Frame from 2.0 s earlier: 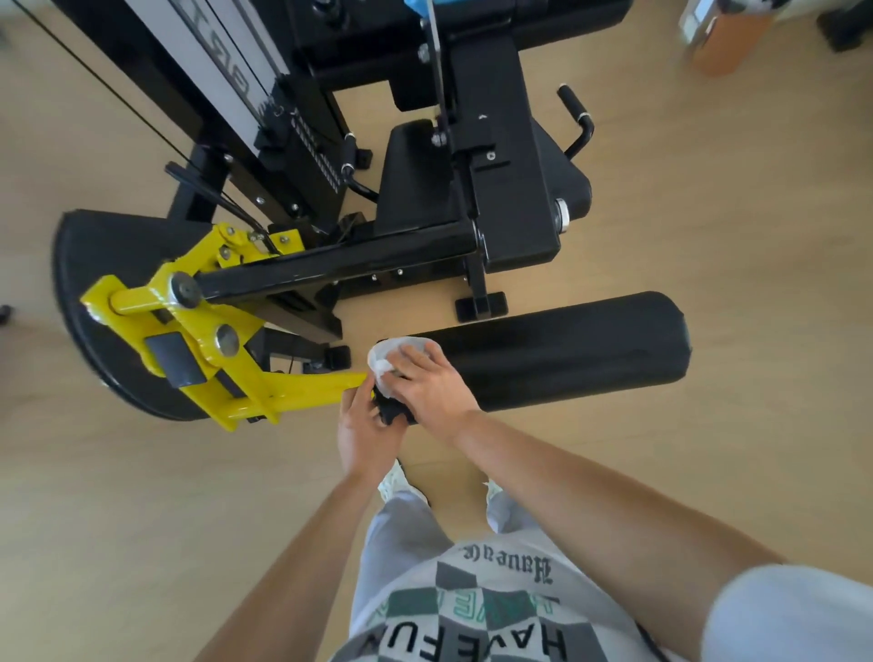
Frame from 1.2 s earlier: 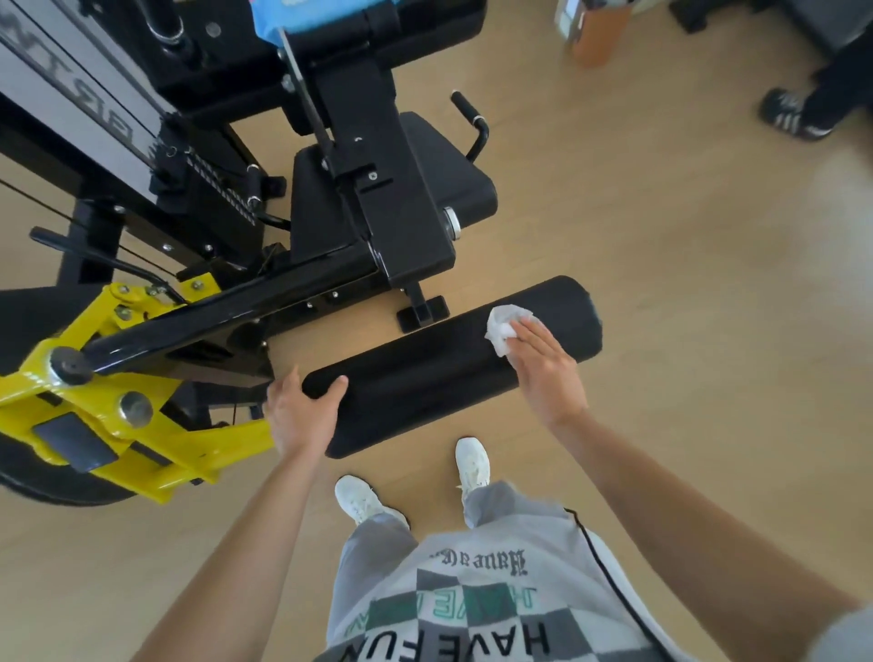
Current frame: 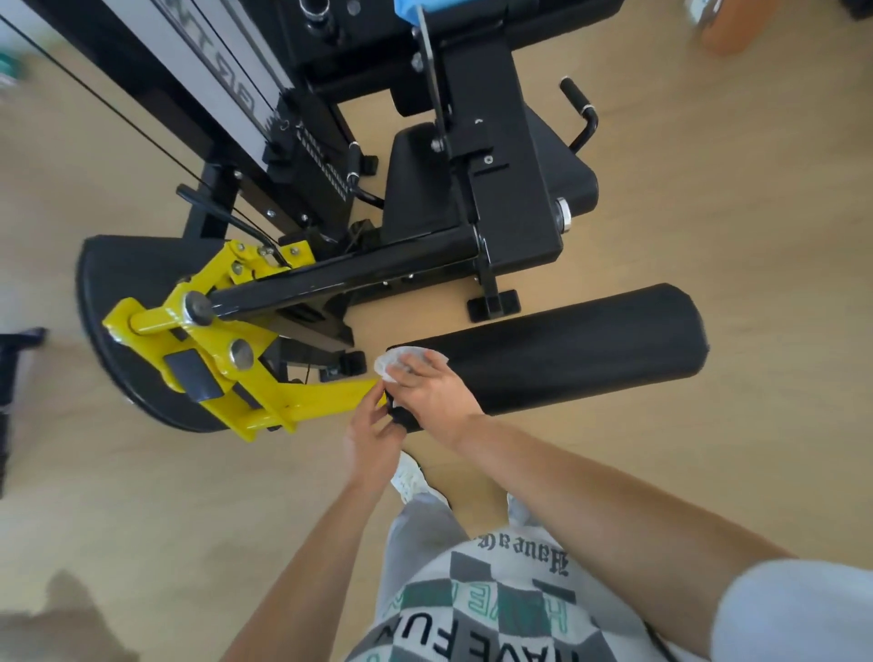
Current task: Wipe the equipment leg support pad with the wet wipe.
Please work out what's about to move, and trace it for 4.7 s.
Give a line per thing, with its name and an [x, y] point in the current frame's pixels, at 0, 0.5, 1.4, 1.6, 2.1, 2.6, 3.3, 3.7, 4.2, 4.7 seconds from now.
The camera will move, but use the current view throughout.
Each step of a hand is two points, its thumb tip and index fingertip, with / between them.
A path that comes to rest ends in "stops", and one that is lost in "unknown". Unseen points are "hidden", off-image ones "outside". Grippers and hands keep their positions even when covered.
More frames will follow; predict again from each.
white wet wipe: [401, 360] [552, 328] [474, 342] [418, 357] [461, 338] [650, 295] [425, 350] [405, 354] [625, 307] [576, 312]
left hand: [399, 427]/[386, 384] [414, 378]/[377, 357] [421, 400]/[388, 361] [408, 420]/[390, 377] [394, 413]/[390, 386] [427, 375]/[379, 357] [396, 425]/[384, 382] [389, 446]/[393, 400] [430, 367]/[382, 351] [433, 381]/[381, 357]
right hand: [412, 412]/[394, 392] [548, 355]/[546, 340] [475, 381]/[467, 360] [436, 406]/[413, 371] [469, 382]/[455, 343] [632, 314]/[651, 291] [436, 409]/[419, 365] [423, 395]/[394, 355] [603, 331]/[616, 306] [563, 335]/[565, 308]

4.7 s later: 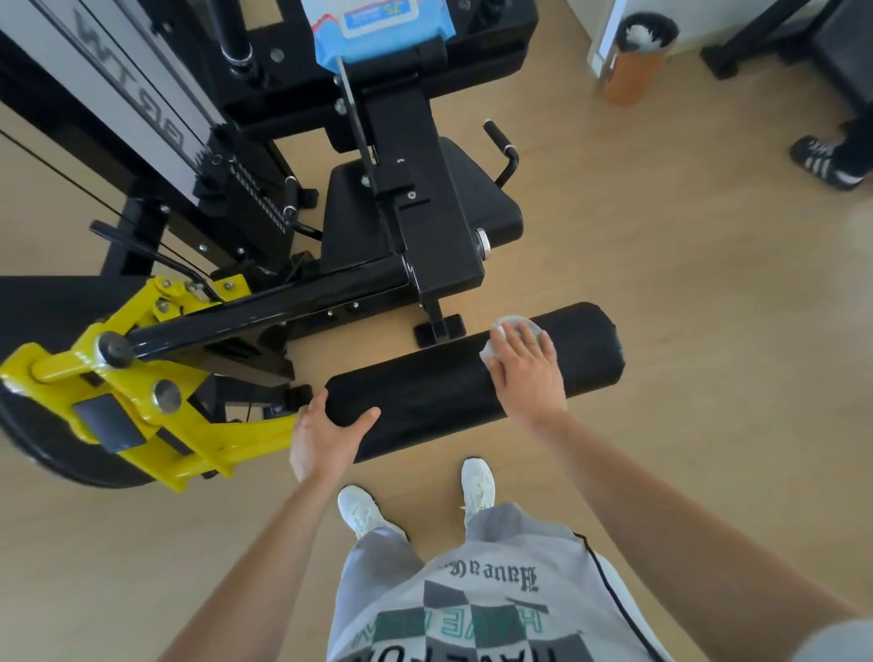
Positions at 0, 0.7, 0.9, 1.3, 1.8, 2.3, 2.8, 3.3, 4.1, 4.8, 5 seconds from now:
white wet wipe: [506, 332] [340, 387] [341, 388] [496, 336] [574, 307] [415, 359] [541, 322] [379, 369] [441, 349] [373, 369] [356, 377]
left hand: [375, 408]/[322, 388] [357, 492]/[334, 431] [354, 489]/[335, 435] [358, 413]/[318, 394] [376, 391]/[322, 385] [375, 404]/[319, 389] [373, 414]/[321, 393] [344, 461]/[327, 420] [339, 409]/[319, 393] [349, 432]/[328, 404] [343, 436]/[326, 408]
right hand: [495, 354]/[496, 329] [361, 439]/[327, 391] [363, 435]/[330, 394] [484, 367]/[490, 336] [547, 322]/[569, 303] [411, 399]/[401, 365] [526, 341]/[534, 319] [367, 410]/[366, 376] [434, 377]/[433, 347] [366, 411]/[354, 374] [360, 418]/[342, 378]

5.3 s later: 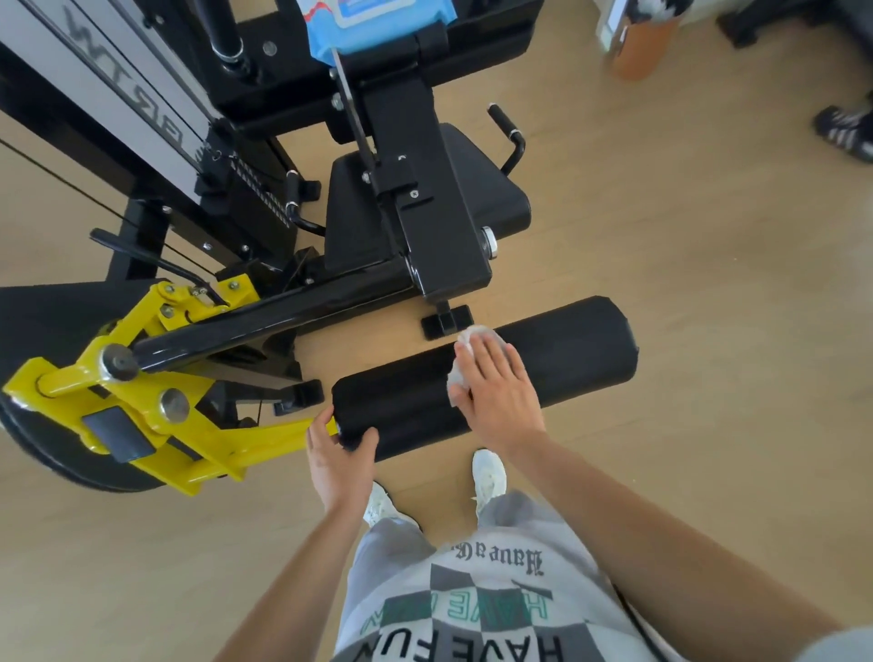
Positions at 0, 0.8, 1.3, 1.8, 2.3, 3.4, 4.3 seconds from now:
white wet wipe: [471, 347] [541, 317] [417, 371] [467, 343] [359, 393] [417, 370] [512, 326]
left hand: [370, 432]/[335, 408] [382, 395]/[333, 378] [369, 449]/[335, 413] [362, 467]/[343, 433] [363, 486]/[353, 461] [372, 430]/[337, 406] [369, 427]/[333, 406]
right hand: [459, 381]/[465, 341] [510, 337]/[522, 313] [414, 414]/[403, 375] [451, 370]/[456, 332] [360, 434]/[347, 387] [411, 403]/[407, 380] [508, 347]/[507, 326]

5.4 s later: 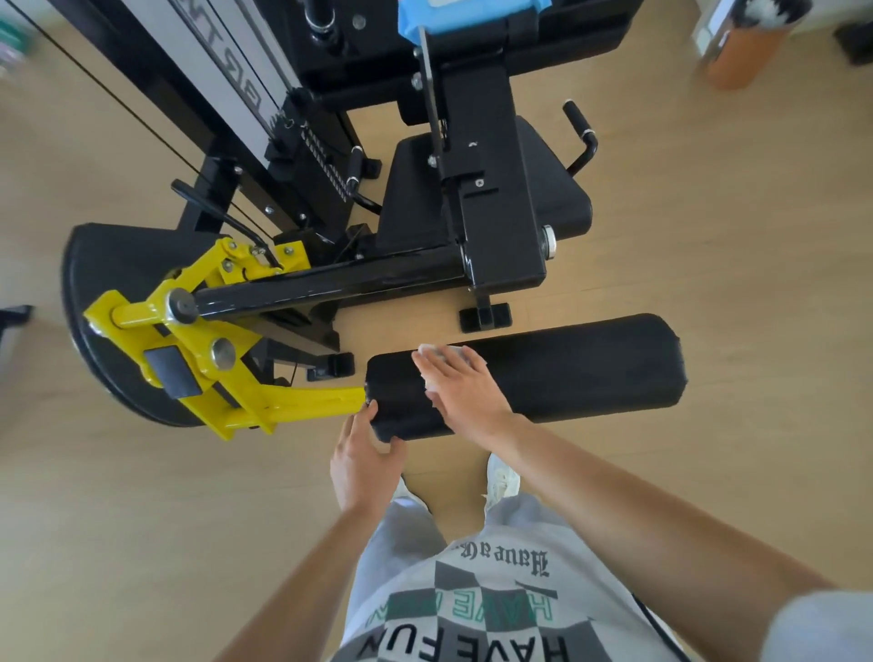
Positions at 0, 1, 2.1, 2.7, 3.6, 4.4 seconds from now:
white wet wipe: [431, 356] [325, 420] [367, 405] [354, 374] [368, 435] [365, 407]
black cylindrical leg pad: [527, 375] [506, 385] [489, 383] [481, 382] [485, 377] [490, 379]
left hand: [395, 440]/[374, 406] [323, 408]/[314, 406] [368, 431]/[368, 427] [349, 384]/[348, 362] [366, 444]/[372, 447] [367, 415]/[367, 407]
right hand: [432, 391]/[419, 352] [397, 416]/[390, 382] [413, 447]/[401, 384] [394, 419]/[392, 364] [385, 416]/[392, 340] [392, 428]/[392, 343]

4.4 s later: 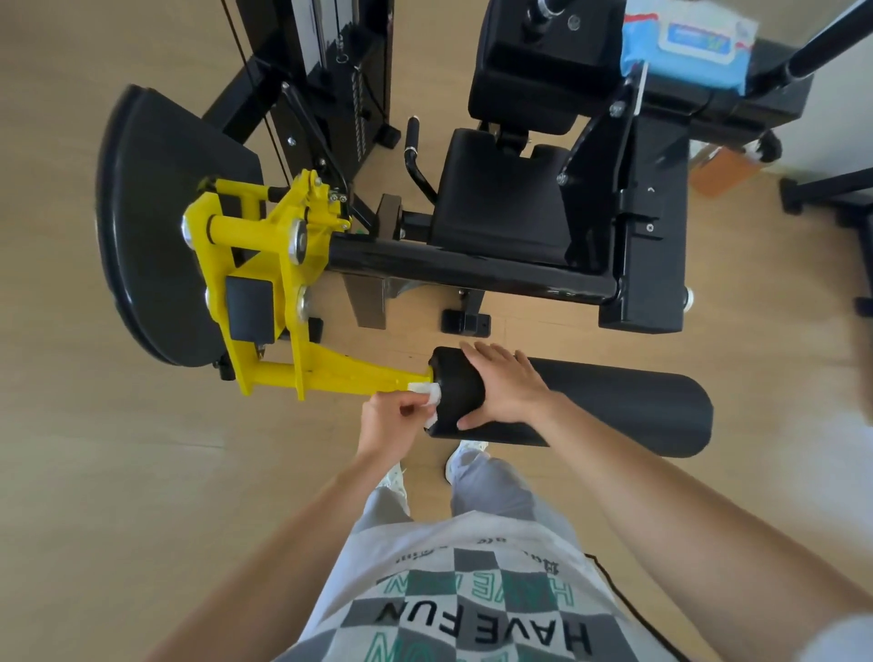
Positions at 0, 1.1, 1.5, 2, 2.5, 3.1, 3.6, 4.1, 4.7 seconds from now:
white wet wipe: [426, 397] [425, 417] [422, 405] [429, 398] [428, 428] [437, 380] [427, 400] [416, 390] [425, 436]
left hand: [428, 406]/[426, 397] [425, 417]/[432, 416] [419, 404]/[425, 399] [427, 396]/[435, 401] [423, 431]/[427, 437] [436, 382]/[437, 371] [423, 407]/[419, 399] [408, 396]/[410, 392] [415, 453]/[426, 453]
right hand: [457, 425]/[464, 339] [471, 401]/[481, 361] [482, 349]/[486, 337] [488, 401]/[498, 364] [487, 362]/[492, 354] [484, 413]/[492, 368] [482, 377]/[489, 346] [484, 418]/[491, 378] [489, 374]/[488, 348]

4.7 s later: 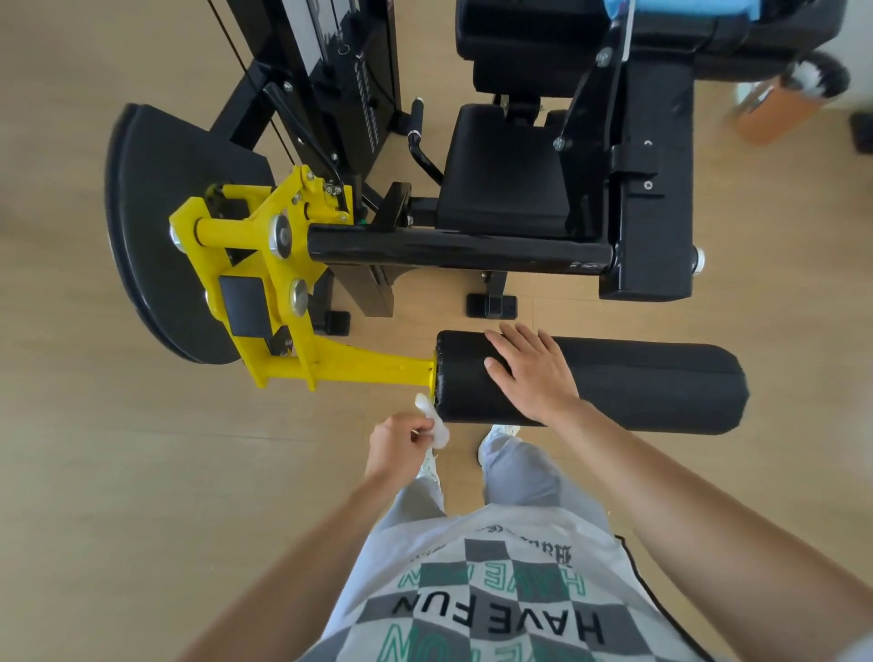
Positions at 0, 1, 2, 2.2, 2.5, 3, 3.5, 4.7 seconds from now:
white wet wipe: [432, 420] [432, 413] [706, 364] [762, 354] [737, 357] [760, 381] [743, 376] [730, 374]
black cylindrical leg pad: [591, 382] [589, 385] [602, 385] [611, 384] [623, 382] [609, 382] [637, 380] [629, 381]
left hand: [423, 437]/[434, 437] [422, 428]/[429, 430] [645, 397]/[640, 369] [689, 401]/[670, 361] [706, 407]/[667, 350] [698, 355]/[639, 324] [726, 388]/[695, 349] [711, 417]/[698, 361]
right hand: [491, 356]/[491, 329] [481, 365]/[486, 327] [716, 370]/[721, 360] [778, 364]/[773, 341] [733, 365]/[730, 368] [751, 389]/[776, 406] [744, 367]/[744, 355] [740, 384]/[726, 364]

